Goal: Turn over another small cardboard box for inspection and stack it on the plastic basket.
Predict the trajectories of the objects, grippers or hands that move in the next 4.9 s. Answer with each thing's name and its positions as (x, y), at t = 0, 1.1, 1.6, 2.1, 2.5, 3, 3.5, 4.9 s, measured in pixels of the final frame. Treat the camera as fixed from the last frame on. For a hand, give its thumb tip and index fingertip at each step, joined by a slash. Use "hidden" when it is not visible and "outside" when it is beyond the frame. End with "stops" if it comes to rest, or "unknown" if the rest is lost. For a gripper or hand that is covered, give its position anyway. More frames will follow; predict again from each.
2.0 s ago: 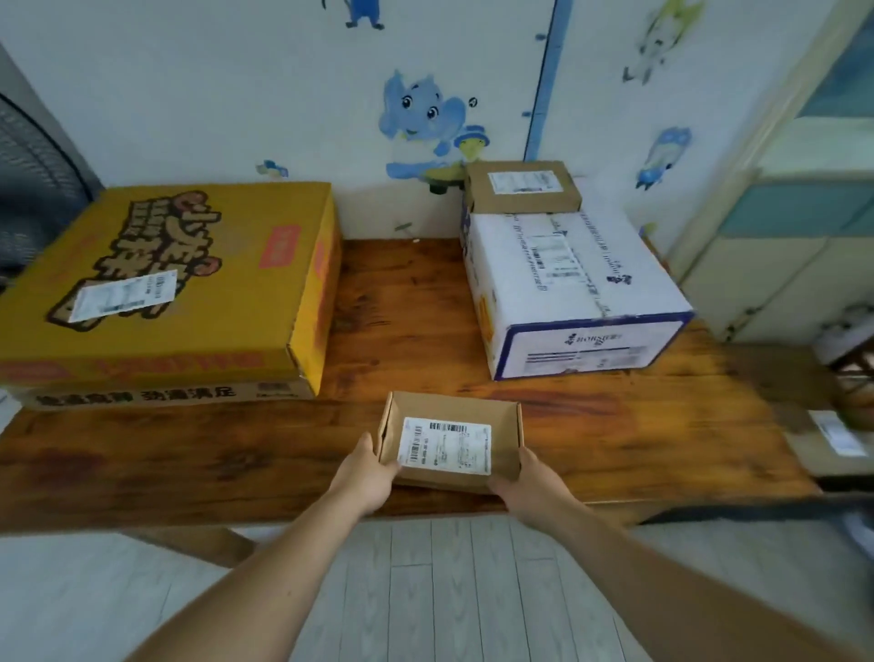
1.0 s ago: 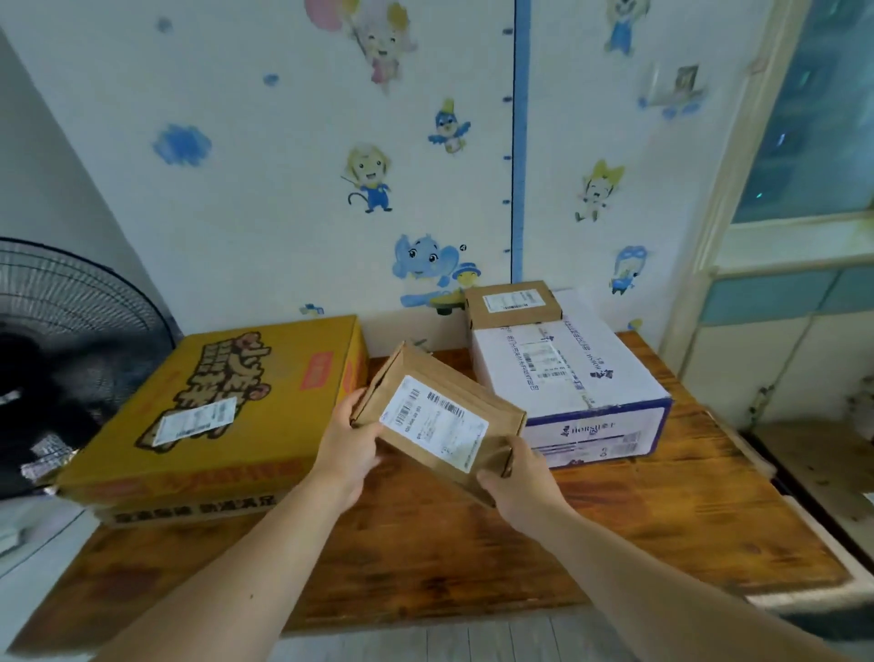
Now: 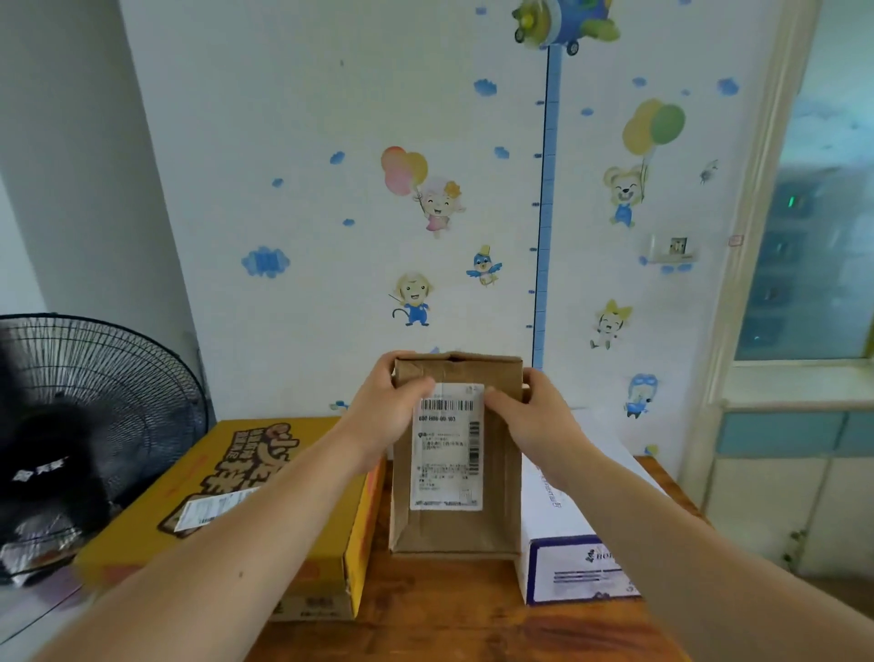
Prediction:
small flat brown cardboard box: (456, 456) (468, 457) (469, 445) (464, 446) (454, 405) (459, 370) (457, 357) (444, 361)
left hand: (431, 376)/(425, 361) (448, 366)/(446, 370) (443, 355)/(442, 357) (434, 354)/(435, 361) (425, 363)/(427, 357) (421, 362)/(426, 362) (423, 365)/(426, 359) (431, 389)/(397, 335)
right hand: (484, 381)/(498, 373) (491, 359)/(508, 353) (488, 356)/(505, 349) (481, 364)/(490, 366) (479, 354)/(491, 349) (488, 365)/(495, 358) (469, 389)/(486, 368) (479, 367)/(484, 367)

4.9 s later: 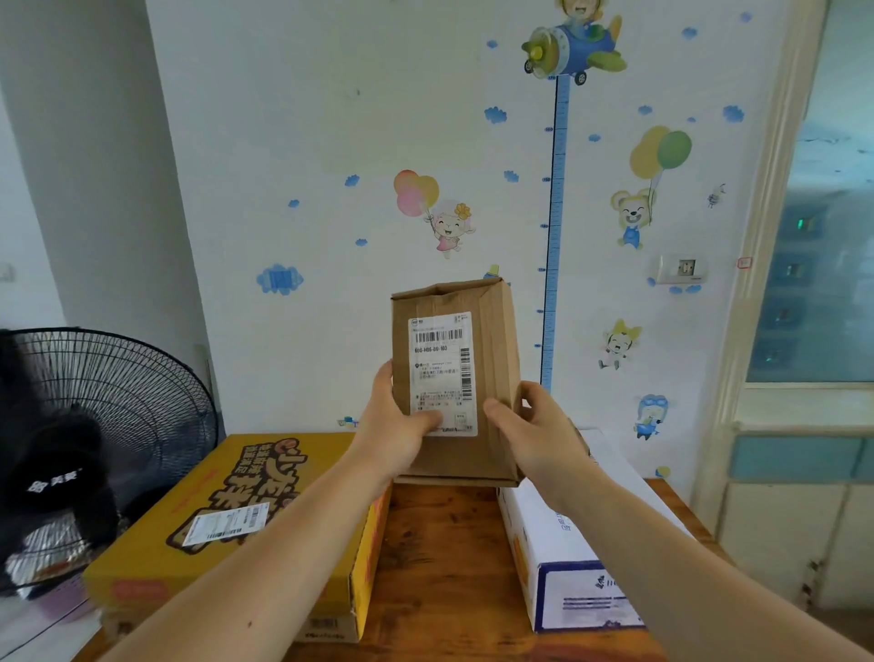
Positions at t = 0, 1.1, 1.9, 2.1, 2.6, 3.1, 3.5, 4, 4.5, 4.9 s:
small flat brown cardboard box: (455, 382) (462, 389) (474, 408) (461, 438) (471, 452) (465, 401) (470, 377) (459, 368) (450, 372) (458, 377)
left hand: (442, 410)/(409, 356) (457, 396)/(485, 385) (426, 405)/(438, 390) (433, 374)/(429, 372) (436, 382)/(436, 383) (438, 405)/(434, 391) (436, 414)/(437, 401) (431, 409)/(433, 397) (450, 407)/(398, 363) (463, 393)/(432, 368)
right hand: (489, 389)/(495, 389) (465, 394)/(458, 371) (499, 390)/(509, 381) (489, 392)/(494, 383) (500, 380)/(501, 379) (491, 409)/(495, 393) (495, 393)/(499, 381) (481, 420)/(489, 399) (491, 397)/(474, 397) (480, 405)/(460, 391)

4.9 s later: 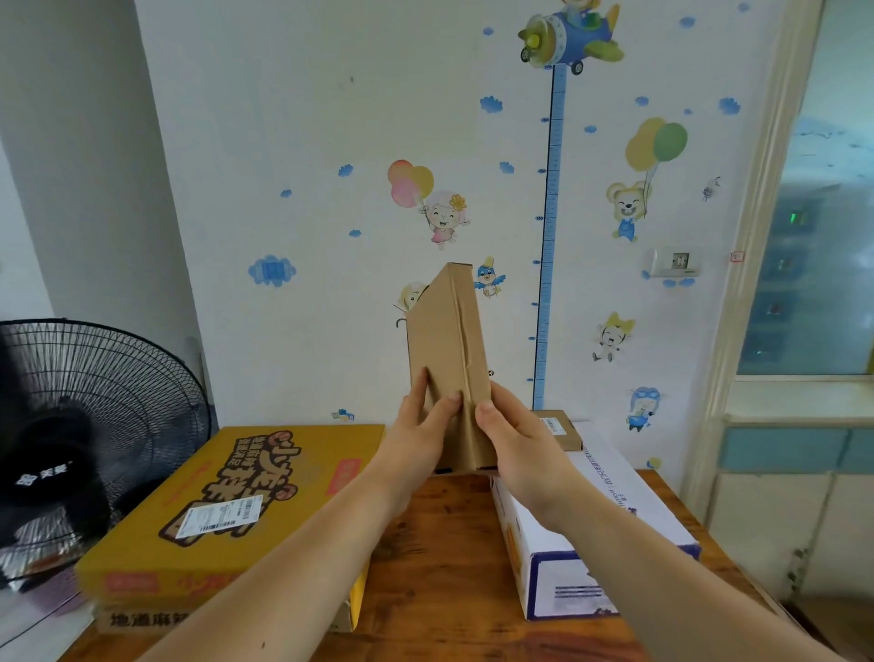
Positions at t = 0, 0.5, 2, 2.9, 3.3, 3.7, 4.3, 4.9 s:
small flat brown cardboard box: (452, 369) (455, 364) (594, 448) outside outside outside outside outside
left hand: (457, 385)/(426, 359) (457, 373)/(469, 376) (552, 480)/(538, 411) outside outside (853, 467)/(818, 424) outside/(863, 467) outside/(861, 572)
right hand: (473, 397)/(453, 383) (463, 402)/(450, 372) (630, 499)/(659, 443) outside outside outside outside outside

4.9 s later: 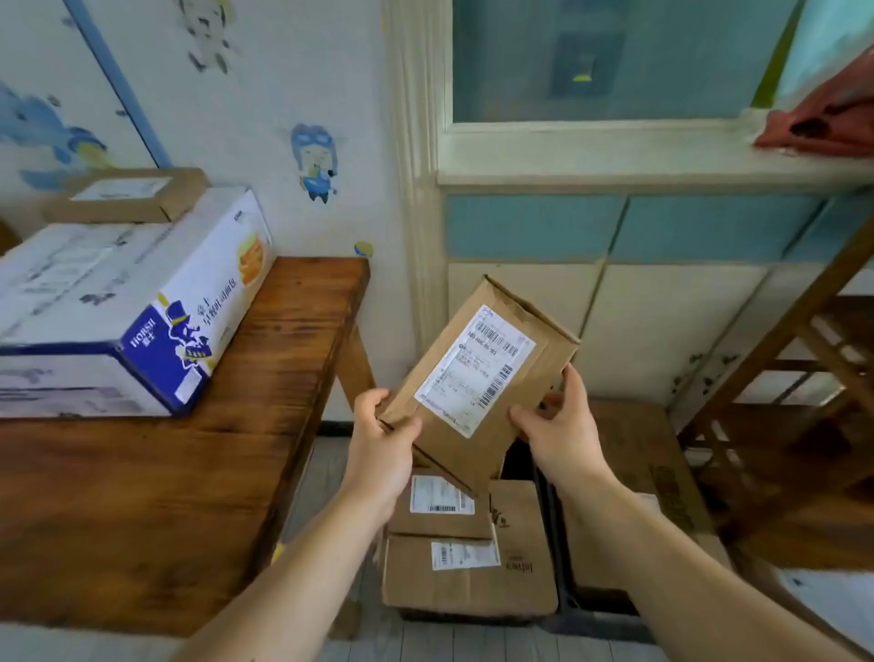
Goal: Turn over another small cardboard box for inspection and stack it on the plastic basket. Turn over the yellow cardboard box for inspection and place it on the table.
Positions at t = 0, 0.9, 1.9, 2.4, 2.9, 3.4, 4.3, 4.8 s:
small flat brown cardboard box: (478, 384) (445, 499) (442, 502) (444, 508) (444, 508) (444, 508) hidden hidden
left hand: (415, 415)/(393, 387) (406, 497)/(387, 469) (408, 501)/(389, 472) (412, 521)/(383, 488) (400, 541)/(362, 489) (326, 548)/(284, 459) unknown
right hand: (514, 406)/(553, 359) (463, 518)/(497, 479) (457, 525)/(485, 492) (472, 533)/(495, 496) (486, 537)/(518, 500) (505, 528)/(540, 468) outside outside

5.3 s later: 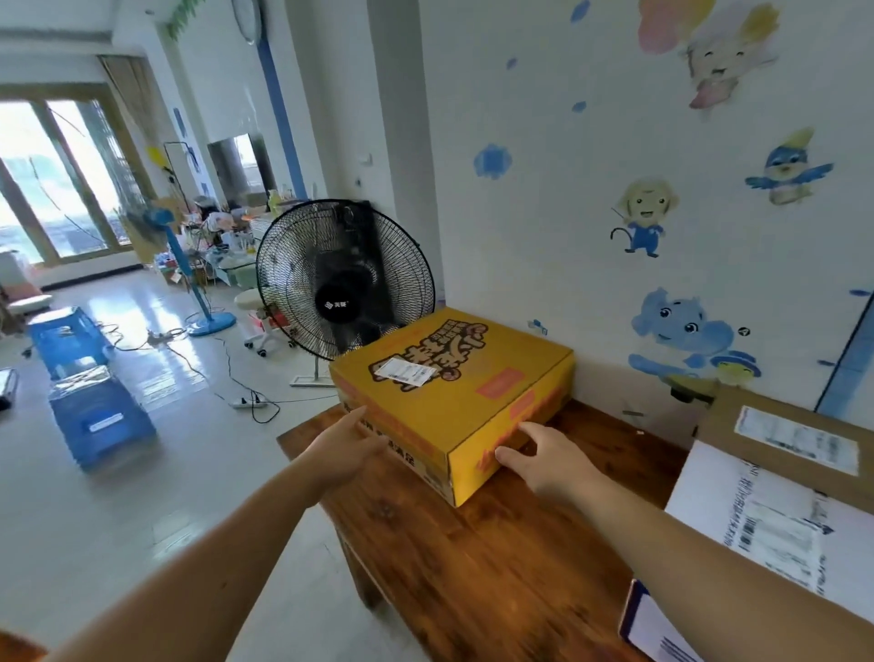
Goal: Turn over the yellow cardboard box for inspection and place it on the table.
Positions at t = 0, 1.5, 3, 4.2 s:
large yellow cardboard box: (453, 389) (447, 390) (455, 457) (463, 460)
left hand: (385, 436)/(374, 410) (366, 368)/(358, 355) (377, 437)/(391, 405) (402, 435)/(415, 402)
right hand: (493, 443)/(518, 418) (453, 418)/(490, 411) (422, 479)/(475, 470) (422, 454)/(470, 445)

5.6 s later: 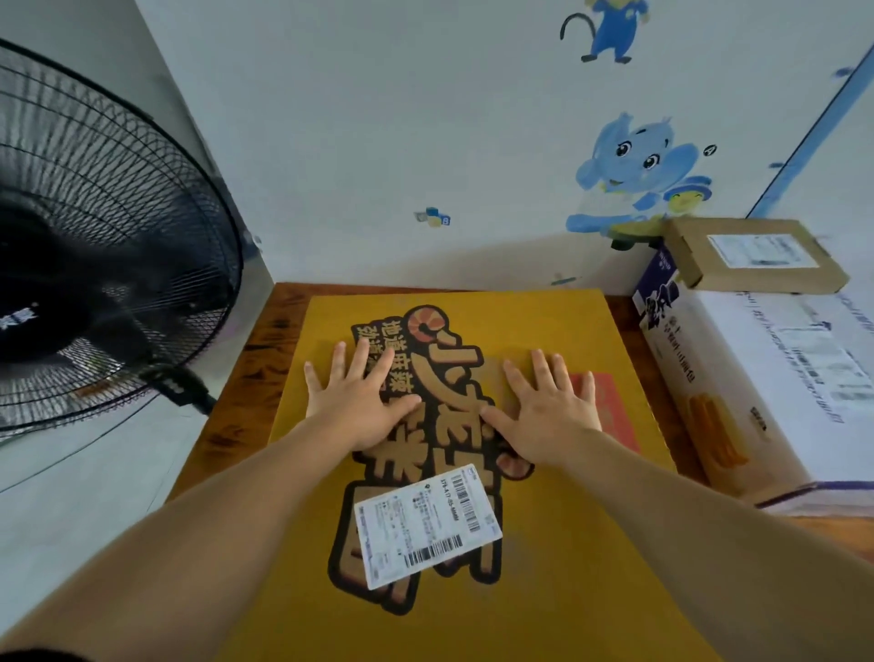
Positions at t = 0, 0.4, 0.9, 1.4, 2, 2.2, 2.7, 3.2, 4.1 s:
large yellow cardboard box: (464, 464) (462, 461) (462, 461) (462, 463) (465, 479) (466, 480) (470, 496) (462, 525) (457, 522)
left hand: (419, 393)/(389, 344) (428, 354)/(398, 310) (425, 356)/(395, 313) (408, 421)/(381, 367) (408, 461)/(383, 398) (407, 471)/(382, 410) (387, 587)/(351, 507) outside/(301, 548) (271, 537)/(220, 444)
right hand: (480, 404)/(506, 354) (478, 352)/(504, 315) (481, 356)/(506, 316) (482, 424)/(507, 373) (476, 493)/(506, 436) (478, 496)/(508, 439) (535, 589)/(550, 506) (590, 643)/(631, 549) (649, 516)/(692, 451)

